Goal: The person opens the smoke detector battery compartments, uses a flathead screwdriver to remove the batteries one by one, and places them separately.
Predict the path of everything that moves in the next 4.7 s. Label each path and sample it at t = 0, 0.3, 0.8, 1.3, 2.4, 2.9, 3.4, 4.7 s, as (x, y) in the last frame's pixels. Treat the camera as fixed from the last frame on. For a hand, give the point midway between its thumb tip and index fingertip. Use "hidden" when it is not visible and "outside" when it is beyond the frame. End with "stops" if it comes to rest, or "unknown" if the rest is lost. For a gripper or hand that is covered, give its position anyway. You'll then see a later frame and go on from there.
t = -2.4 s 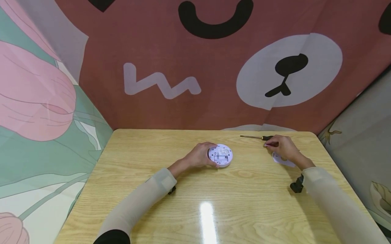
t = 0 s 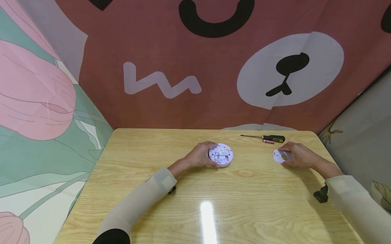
white round cover plate: (282, 157) (282, 156) (282, 157) (278, 153) (254, 148) (242, 148) (232, 148) (218, 153)
right hand: (282, 158) (282, 158) (282, 158) (279, 155) (257, 151) (246, 151) (235, 151) (223, 154)

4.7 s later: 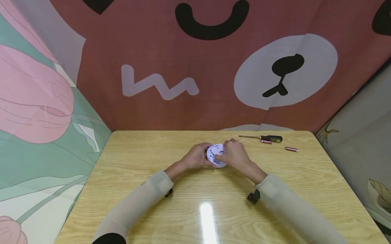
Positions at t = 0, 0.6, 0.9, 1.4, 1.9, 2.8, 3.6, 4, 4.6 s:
left hand: (217, 157) (217, 157) (217, 158) (217, 157) (216, 157) (214, 150) (215, 148) stops
right hand: (221, 155) (220, 155) (219, 156) (219, 154) (227, 148) stops

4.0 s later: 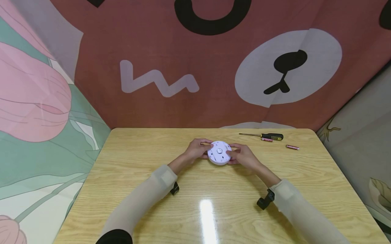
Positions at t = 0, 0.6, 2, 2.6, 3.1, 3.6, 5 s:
round white smoke detector: (219, 154) (219, 154) (216, 157) (216, 155) (217, 153) (217, 149) (219, 145)
right hand: (229, 149) (227, 149) (223, 153) (223, 152) (224, 150) (227, 142) (225, 142)

